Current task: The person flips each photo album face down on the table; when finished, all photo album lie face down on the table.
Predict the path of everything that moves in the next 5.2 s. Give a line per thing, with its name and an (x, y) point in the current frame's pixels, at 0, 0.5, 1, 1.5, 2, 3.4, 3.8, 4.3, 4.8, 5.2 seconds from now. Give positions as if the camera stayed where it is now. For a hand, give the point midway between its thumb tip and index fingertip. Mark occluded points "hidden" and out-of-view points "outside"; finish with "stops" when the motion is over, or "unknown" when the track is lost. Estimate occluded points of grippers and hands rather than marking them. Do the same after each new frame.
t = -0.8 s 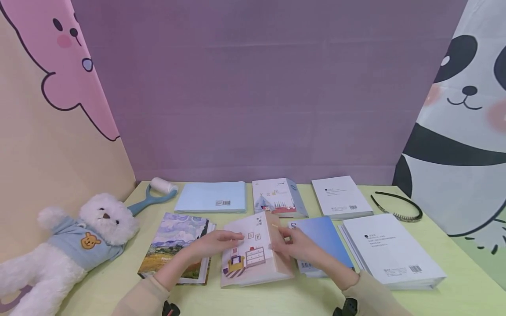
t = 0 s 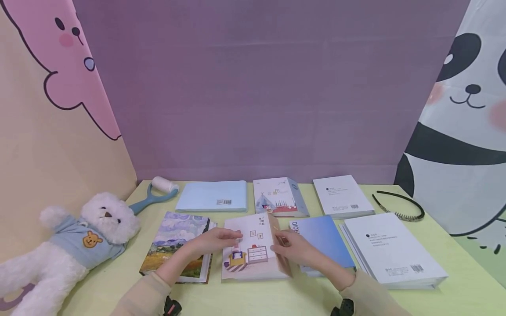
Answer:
landscape painting photo album: (179, 247) (179, 247) (179, 247) (179, 247) (179, 247) (179, 247) (179, 247) (177, 248) (173, 241) (169, 236)
right hand: (281, 236) (281, 237) (281, 237) (281, 237) (274, 234) (203, 236) (200, 241) (200, 244) (195, 237) (188, 229)

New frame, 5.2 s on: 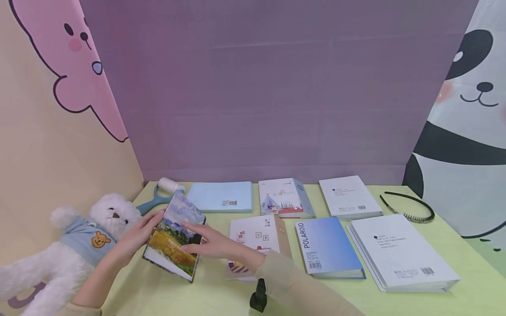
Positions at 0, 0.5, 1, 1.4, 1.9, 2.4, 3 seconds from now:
landscape painting photo album: (176, 237) (174, 235) (181, 236) (193, 239) (194, 246) (187, 248) (186, 248)
left hand: (178, 210) (178, 210) (187, 211) (199, 218) (206, 230) (204, 234) (205, 239)
right hand: (194, 229) (194, 226) (205, 215) (213, 213) (222, 224) (219, 231) (216, 239)

